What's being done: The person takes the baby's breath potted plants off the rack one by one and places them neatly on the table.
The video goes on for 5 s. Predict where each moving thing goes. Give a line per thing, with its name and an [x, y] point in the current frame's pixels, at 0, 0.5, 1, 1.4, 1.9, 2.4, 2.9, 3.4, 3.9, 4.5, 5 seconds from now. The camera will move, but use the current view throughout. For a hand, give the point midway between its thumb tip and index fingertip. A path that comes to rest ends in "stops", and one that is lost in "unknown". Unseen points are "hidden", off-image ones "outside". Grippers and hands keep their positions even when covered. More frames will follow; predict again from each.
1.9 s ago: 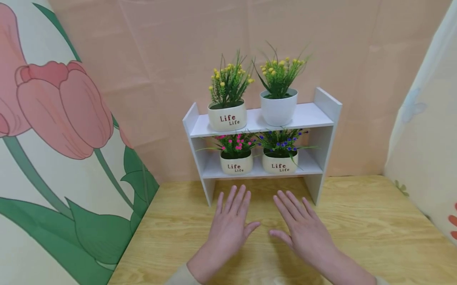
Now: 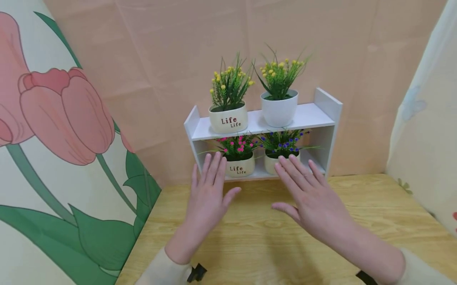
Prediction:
left hand: [241, 173] [233, 159] [227, 147] [224, 141] [222, 137] [223, 138] stops
right hand: [283, 184] [282, 167] [284, 150] [288, 138] [292, 128] [299, 119] [305, 111] [306, 102] [299, 99] [295, 95] [294, 93]

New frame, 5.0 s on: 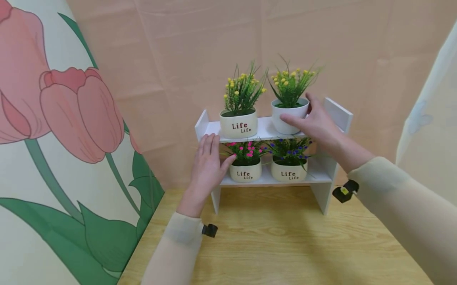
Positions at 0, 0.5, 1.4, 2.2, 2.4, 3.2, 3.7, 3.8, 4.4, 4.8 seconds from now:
round white pot with yellow flowers: [290, 106] [290, 106] [295, 110] [305, 121] [307, 126] [314, 157] [323, 173] [325, 176] [338, 186] [349, 193]
right hand: [305, 101] [300, 102] [305, 104] [312, 119] [315, 126] [324, 163] [333, 177] [335, 179] [348, 191] [358, 196]

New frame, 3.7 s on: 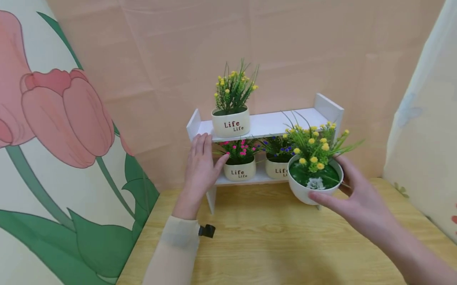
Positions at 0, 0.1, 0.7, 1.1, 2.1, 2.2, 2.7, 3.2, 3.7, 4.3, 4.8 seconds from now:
round white pot with yellow flowers: [316, 169] [317, 172] [323, 178] [330, 182] [356, 192] [356, 191] [359, 197] [365, 203] [370, 207] stops
right hand: [325, 173] [327, 175] [340, 186] [351, 190] [376, 201] [377, 201] [383, 203] unknown

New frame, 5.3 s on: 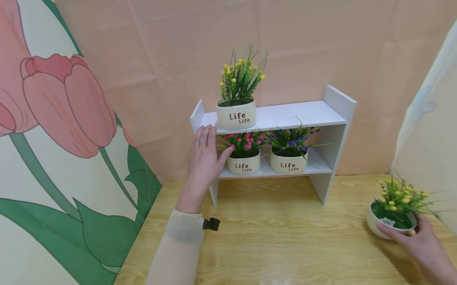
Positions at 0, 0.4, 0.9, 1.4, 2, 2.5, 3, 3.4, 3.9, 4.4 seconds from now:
right hand: [401, 209] [410, 206] [423, 198] [431, 188] [410, 166] [370, 142] [331, 123] [306, 112] [282, 104] [266, 100]

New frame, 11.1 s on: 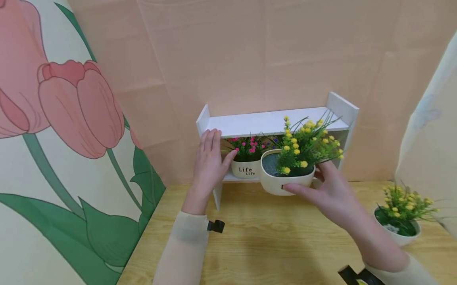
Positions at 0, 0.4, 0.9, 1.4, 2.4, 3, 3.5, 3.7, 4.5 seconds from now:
oval cream 'Life' pot with yellow flowers: [292, 161] [301, 172] [310, 189] [320, 201] [336, 213] [339, 217] [340, 218] [341, 219] [343, 221]
right hand: [300, 167] [309, 178] [319, 192] [329, 205] [343, 221] [348, 226] [350, 227] [352, 229] [356, 228]

